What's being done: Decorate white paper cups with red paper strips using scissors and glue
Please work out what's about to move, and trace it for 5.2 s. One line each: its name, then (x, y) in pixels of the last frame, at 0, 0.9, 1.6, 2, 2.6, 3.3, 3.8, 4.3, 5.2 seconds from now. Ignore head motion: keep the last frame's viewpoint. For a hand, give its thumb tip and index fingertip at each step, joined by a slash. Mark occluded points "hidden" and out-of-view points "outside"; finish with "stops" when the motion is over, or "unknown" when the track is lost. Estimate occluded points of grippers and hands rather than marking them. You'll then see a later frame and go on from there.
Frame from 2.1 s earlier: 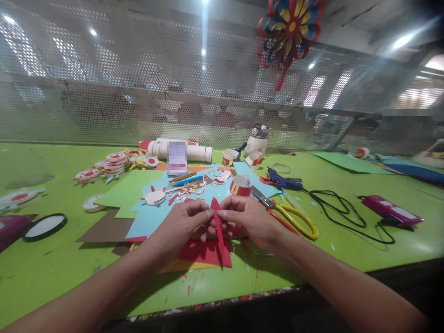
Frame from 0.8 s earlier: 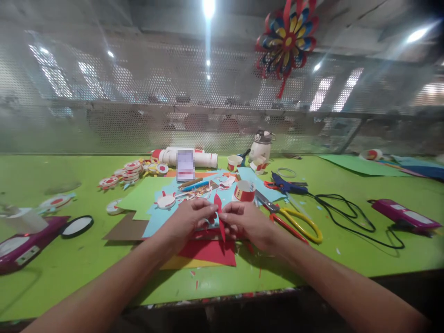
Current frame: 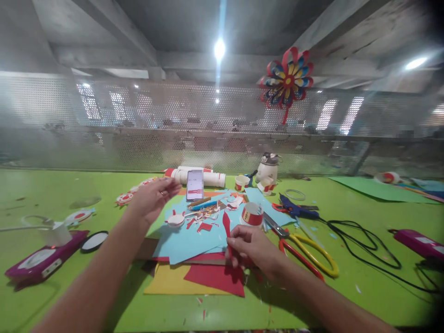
red leaf-shaped paper strip: (228, 230) (227, 231) (241, 214) (240, 216) (238, 217) (238, 219) (236, 218) (235, 218) (223, 206)
white paper disc with red center: (133, 224) (133, 224) (133, 224) (133, 224) (129, 221) (125, 218) (132, 218) (131, 227) (130, 228)
left hand: (174, 182)/(176, 182) (167, 203)/(162, 204) (232, 215)/(233, 223) (140, 203)/(137, 205) unknown
right hand: (225, 238)/(232, 246) (227, 241)/(233, 245) (240, 222)/(243, 225) (239, 226)/(241, 229) (237, 228)/(239, 231) (234, 228)/(237, 231) (232, 230)/(237, 232) (232, 229)/(237, 232) (245, 205)/(245, 213)

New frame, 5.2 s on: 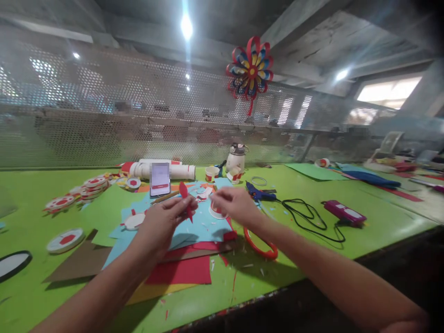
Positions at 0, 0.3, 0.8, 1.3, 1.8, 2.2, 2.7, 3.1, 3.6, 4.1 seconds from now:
red leaf-shaped paper strip: (186, 199) (170, 195) (170, 196) (167, 199) (168, 196) (182, 204) (175, 202) (180, 204) stops
curved red and white cup strip: (205, 193) (205, 193) (201, 192) (206, 180) (192, 193) (198, 211) (194, 199) stops
red and white paper cup: (218, 208) (218, 208) (218, 208) (218, 208) (218, 208) (218, 208) (218, 208) (218, 208) (218, 208) (221, 200)
left hand: (192, 198)/(193, 201) (178, 196)/(176, 198) (177, 201)/(174, 201) (176, 206)/(171, 206) (180, 205)/(176, 207) (189, 206)/(185, 213) (186, 207)/(184, 209) (192, 210)/(188, 214) stops
right hand: (210, 195)/(211, 202) (206, 182)/(208, 180) (206, 189)/(207, 186) (207, 176)/(208, 175) (210, 197)/(200, 197) (213, 212)/(204, 213) (207, 181)/(203, 179) (233, 191)/(231, 191) (231, 188)/(233, 193) (236, 199)/(230, 191)

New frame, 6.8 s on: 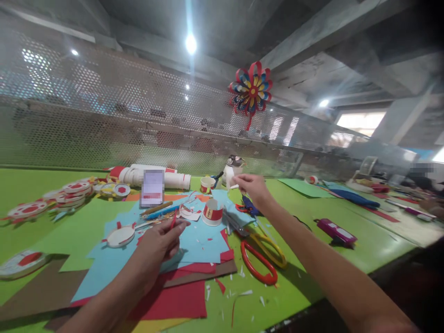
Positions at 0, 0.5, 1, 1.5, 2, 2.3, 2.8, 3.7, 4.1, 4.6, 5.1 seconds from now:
red leaf-shaped paper strip: (173, 223) (176, 216) (165, 213) (165, 217) (172, 223) (175, 225) (177, 227) (176, 228) (177, 229) (168, 232) (172, 235)
cut-open paper cup wall: (231, 178) (195, 218) (192, 227) (187, 231) (190, 235) (192, 238) (194, 240) (196, 242) (200, 241) (209, 240) (209, 240)
red and yellow scissors: (252, 240) (252, 240) (247, 241) (267, 235) (253, 265) (246, 266) (245, 273) (241, 276) (241, 280) (253, 247) (250, 237)
left hand: (189, 221)/(189, 226) (192, 223)/(189, 228) (185, 216)/(177, 226) (180, 215)/(178, 222) (187, 223)/(183, 226) (192, 226)/(184, 235) (192, 228)/(189, 233) (194, 228)/(188, 233) (196, 231)/(187, 238) (191, 226)/(185, 232) (193, 237)/(193, 234)
right hand: (232, 179)/(231, 182) (211, 229)/(207, 235) (262, 257)/(248, 235) (271, 249)/(258, 235) (268, 287)/(249, 254) (256, 299)/(233, 261) (251, 298)/(232, 272) (249, 300)/(230, 270) (246, 295)/(234, 294) (255, 258)/(245, 241) (249, 238)/(251, 229)

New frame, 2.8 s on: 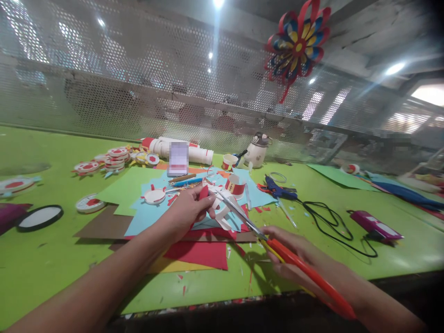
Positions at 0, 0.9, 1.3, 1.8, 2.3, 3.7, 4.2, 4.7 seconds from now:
red leaf-shaped paper strip: (203, 194) (202, 195) (203, 195) (196, 197) (199, 200) (200, 198) (199, 198) (191, 228)
cut-open paper cup wall: (221, 207) (222, 209) (226, 209) (235, 208) stops
red and yellow scissors: (271, 243) (266, 245) (267, 248) (280, 223) (273, 215) (281, 215) stops
blue hot glue gun: (280, 190) (280, 190) (280, 190) (280, 190) (280, 190) (280, 190) (274, 187) (307, 163)
right hand: (274, 265)/(255, 240) (270, 266)/(252, 238) (268, 262)/(256, 259) (278, 234)/(268, 217) (271, 216)/(273, 208) (263, 180)/(260, 186) (283, 195)/(278, 187) (306, 172)/(308, 164)

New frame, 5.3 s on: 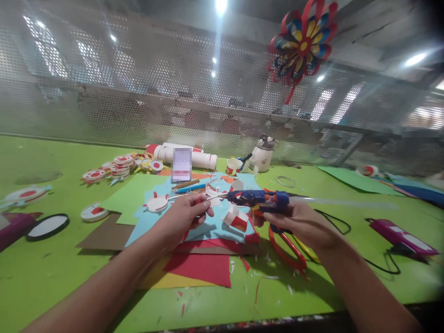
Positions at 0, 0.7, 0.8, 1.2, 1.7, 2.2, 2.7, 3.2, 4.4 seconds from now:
small white paper piece: (213, 197) (215, 198) (216, 199) (247, 237) (241, 231) (240, 233) (240, 236) (217, 204) (213, 200)
blue hot glue gun: (259, 200) (260, 203) (263, 200) (277, 203) (258, 206) (253, 202) (252, 202) (263, 196) (253, 211)
left hand: (216, 201)/(211, 213) (220, 202)/(214, 219) (221, 204)/(214, 221) (244, 239)/(240, 251) (244, 227)/(233, 225) (239, 234)/(238, 239) (244, 228)/(241, 241) (220, 208)/(217, 219) (213, 201)/(210, 216)
right hand: (263, 216)/(254, 215) (264, 216)/(261, 227) (264, 214)/(260, 222) (259, 230)/(253, 224) (241, 228)/(240, 218) (237, 223)/(235, 220) (237, 217)/(236, 221) (246, 208)/(245, 220) (241, 222)/(235, 221)

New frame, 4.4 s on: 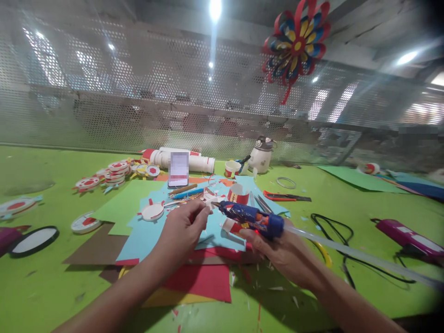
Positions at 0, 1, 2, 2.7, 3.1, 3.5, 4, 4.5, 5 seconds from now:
red leaf-shaped paper strip: hidden hidden (185, 243) (195, 246) (185, 226) (211, 215) (215, 206) (218, 206) (219, 205)
small white paper piece: (209, 207) (209, 208) (205, 203) (204, 191) (187, 182) (201, 198) (206, 200) stops
blue hot glue gun: (252, 219) (252, 220) (286, 190) (287, 204) stops
left hand: (210, 208)/(207, 224) (210, 209)/(206, 225) (209, 204)/(205, 215) (202, 197)/(206, 202) (187, 189)/(189, 191) (206, 202)/(203, 211) (215, 209)/(217, 222) (216, 214)/(218, 226) (216, 215)/(218, 228)
right hand: (239, 230)/(233, 229) (240, 230)/(235, 229) (281, 199)/(288, 199) (200, 237)/(199, 243) (187, 244)/(193, 257) (208, 226)/(216, 239) (214, 214)/(220, 228) (216, 212)/(222, 228) (217, 210)/(225, 228)

